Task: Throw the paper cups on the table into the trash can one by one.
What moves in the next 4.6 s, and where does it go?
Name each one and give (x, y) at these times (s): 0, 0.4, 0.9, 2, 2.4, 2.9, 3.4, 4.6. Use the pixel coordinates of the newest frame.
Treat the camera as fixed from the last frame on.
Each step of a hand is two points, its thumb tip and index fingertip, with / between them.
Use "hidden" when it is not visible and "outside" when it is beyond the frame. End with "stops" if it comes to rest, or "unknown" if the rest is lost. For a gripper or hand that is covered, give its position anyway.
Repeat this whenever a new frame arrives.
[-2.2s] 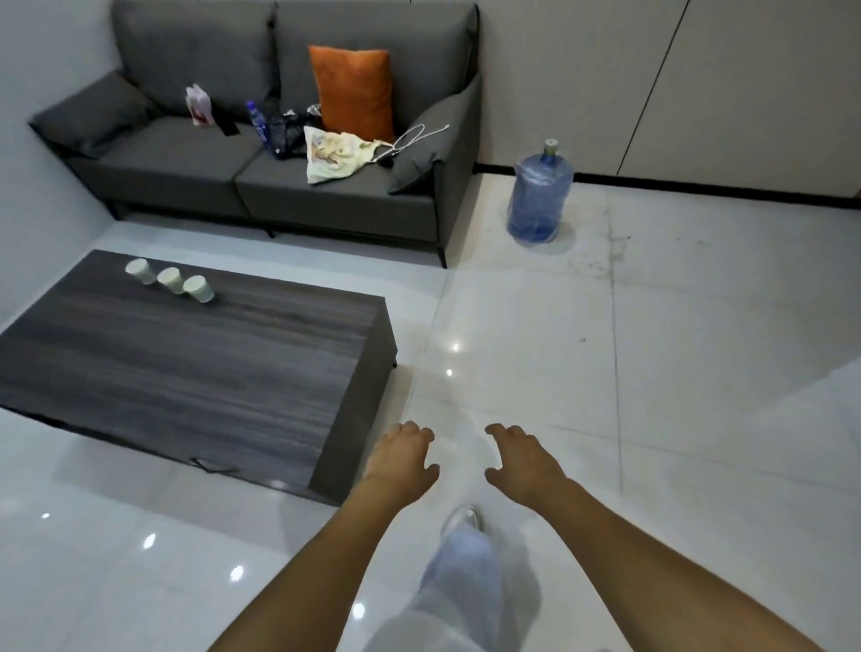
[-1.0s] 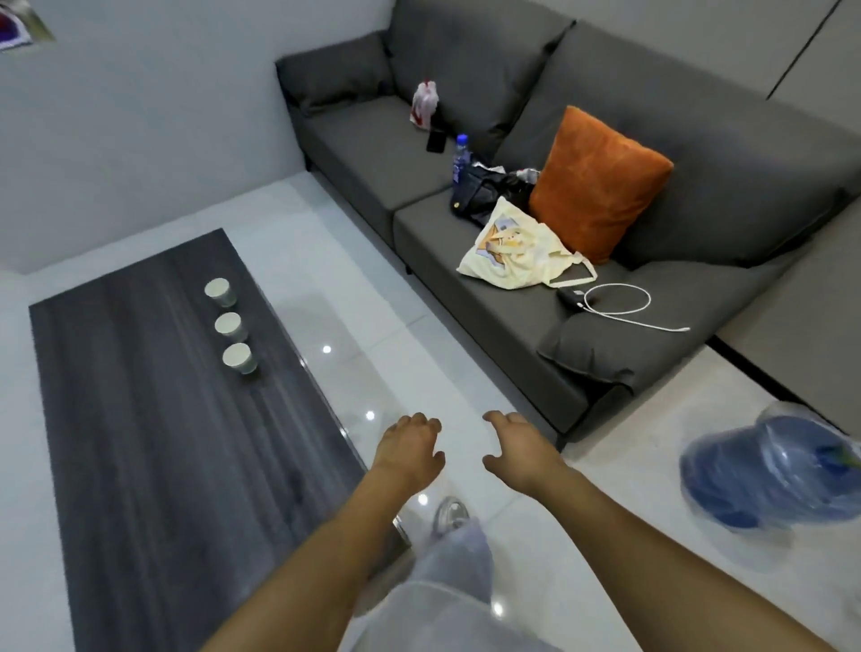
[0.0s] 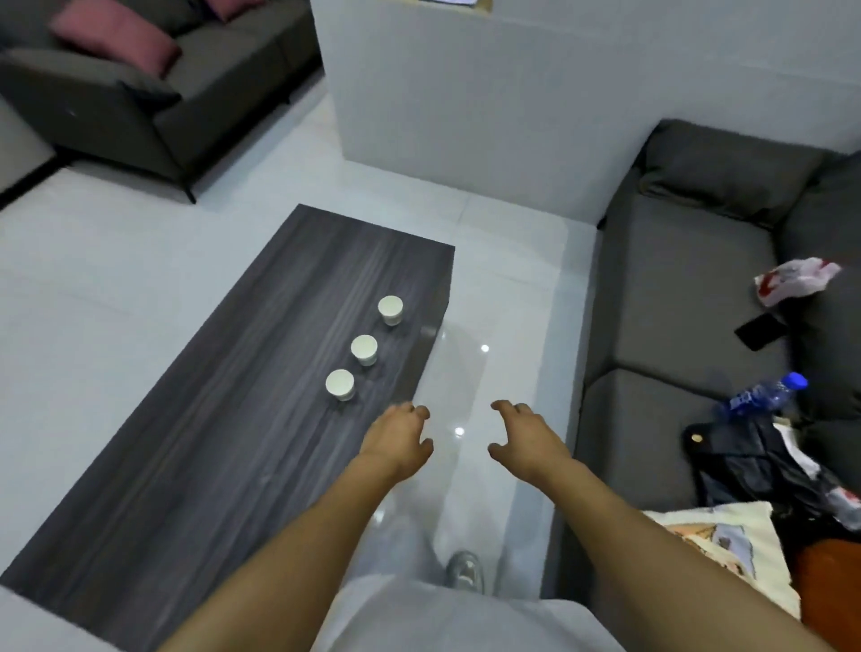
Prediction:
white paper cup: (340, 386) (340, 386) (340, 386) (340, 388) (334, 384) (311, 421) outside outside
white paper cup: (365, 350) (365, 350) (365, 350) (363, 361) (344, 354) (304, 387) (252, 648) outside
left hand: (428, 433)/(421, 413) (369, 366)/(361, 357) (338, 349)/(323, 341) (350, 394)/(335, 379) (342, 385)/(322, 375) (323, 416)/(287, 422) outside outside
right hand: (492, 441)/(494, 400) (425, 354)/(420, 325) (383, 324)/(375, 308) (370, 365)/(350, 357) (353, 354)/(330, 352) (318, 382)/(283, 395) (278, 644)/outside outside

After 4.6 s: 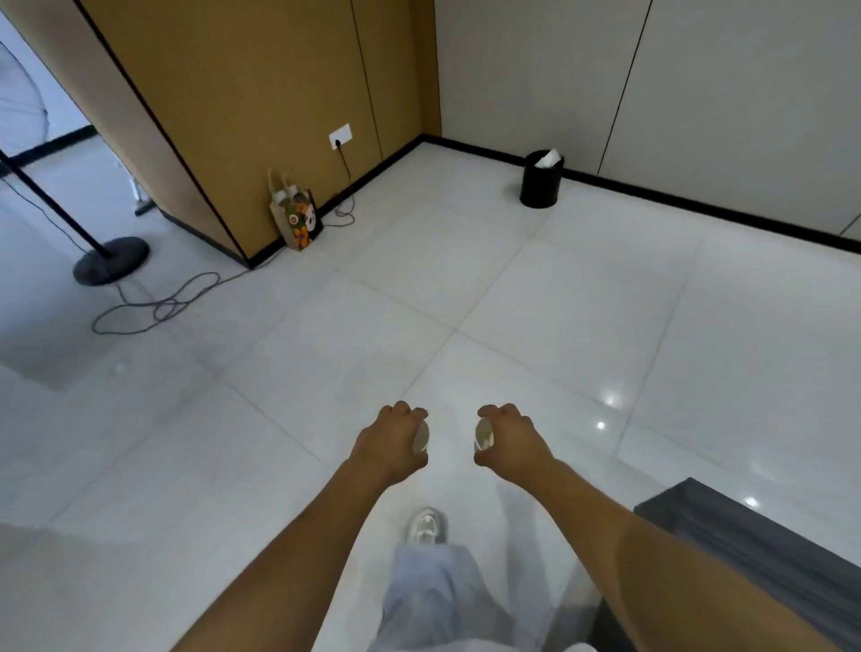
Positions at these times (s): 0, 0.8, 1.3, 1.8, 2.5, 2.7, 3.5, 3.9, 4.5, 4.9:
white paper cup: (421, 436) (499, 210) (544, 143) (570, 92) (579, 70) (567, 72) (546, 132) (545, 148) (554, 142) (548, 158)
white paper cup: (483, 434) (539, 222) (578, 151) (602, 96) (613, 67) (600, 67) (560, 135) (549, 156) hidden hidden
left hand: (426, 447)/(423, 408) (504, 213)/(506, 198) (547, 144)/(549, 136) (573, 92)/(573, 86) (584, 69)/(579, 66) (573, 72)/(566, 69) (551, 132)/(541, 130) (550, 149)/(540, 147) (560, 143)/(553, 141) (556, 162)/(553, 157)
right hand: (476, 456)/(480, 411) (530, 229)/(541, 214) (572, 155)/(579, 145) (596, 100)/(603, 95) (610, 70)/(611, 67) (597, 71)/(598, 69) (558, 140)/(559, 137) (546, 160)/(547, 158) (563, 148)/(560, 143) (571, 146)/(569, 142)

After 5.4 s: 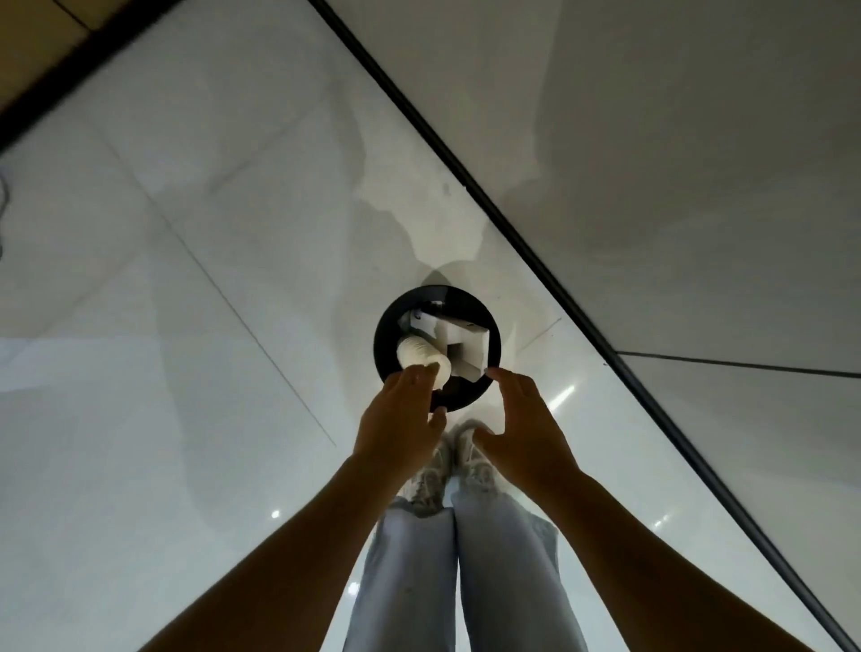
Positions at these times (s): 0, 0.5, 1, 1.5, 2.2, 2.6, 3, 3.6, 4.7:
left hand: (448, 402)/(434, 358) outside/(147, 597) unknown
right hand: (468, 421)/(484, 361) outside/(190, 541) unknown

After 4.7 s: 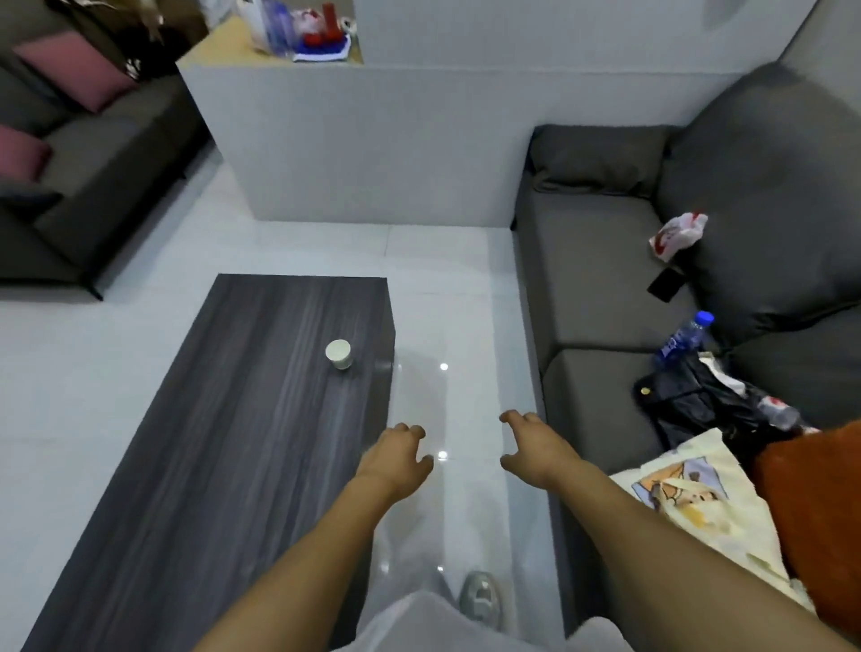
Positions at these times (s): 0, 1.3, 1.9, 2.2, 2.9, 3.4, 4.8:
white paper cup: (339, 355) (339, 355) (339, 363) (329, 354) (293, 438) outside hidden
left hand: (431, 452)/(421, 426) (317, 350)/(306, 359) (330, 399)/(323, 408) (318, 386)/(309, 397) (324, 452)/(311, 482) outside unknown
right hand: (504, 454)/(503, 413) (343, 322)/(332, 316) (347, 364)/(324, 362) (336, 352)/(317, 353) (308, 427)/(274, 456) outside unknown

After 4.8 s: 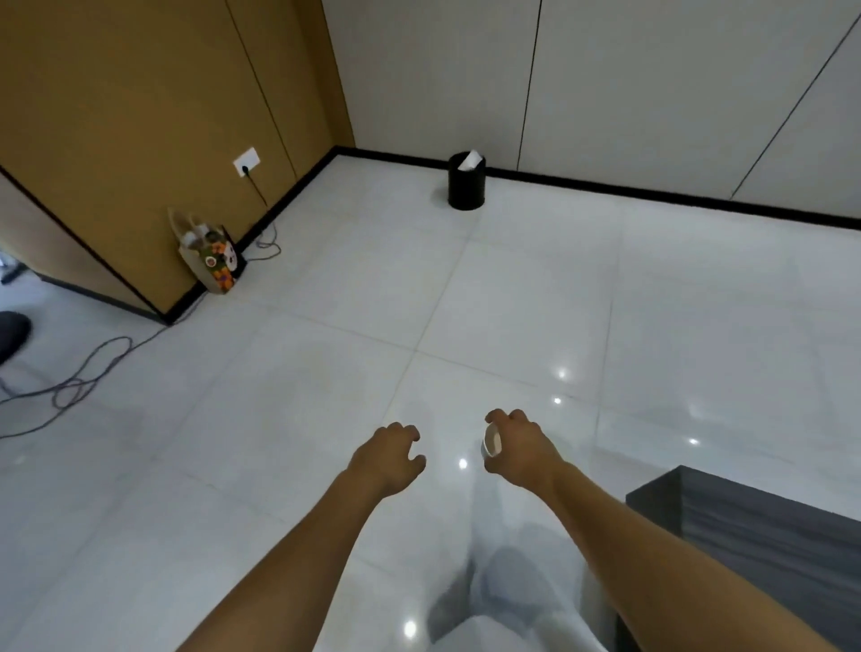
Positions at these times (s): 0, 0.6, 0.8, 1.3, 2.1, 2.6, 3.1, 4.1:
white paper cup: (492, 441) (484, 236) (483, 196) (487, 128) (496, 78) (496, 75) (481, 118) (469, 156)
left hand: (425, 451)/(417, 428) (439, 237)/(435, 233) (440, 197)/(437, 195) (457, 127)/(456, 128) (470, 76)/(467, 80) (470, 77)/(468, 82) (467, 119)/(464, 122) (459, 150)/(457, 152)
right hand: (487, 462)/(488, 417) (479, 245)/(484, 226) (478, 204)/(484, 189) (483, 133)/(489, 124) (493, 82)/(496, 78) (493, 79)/(496, 76) (478, 123)/(482, 120) (466, 161)/(471, 156)

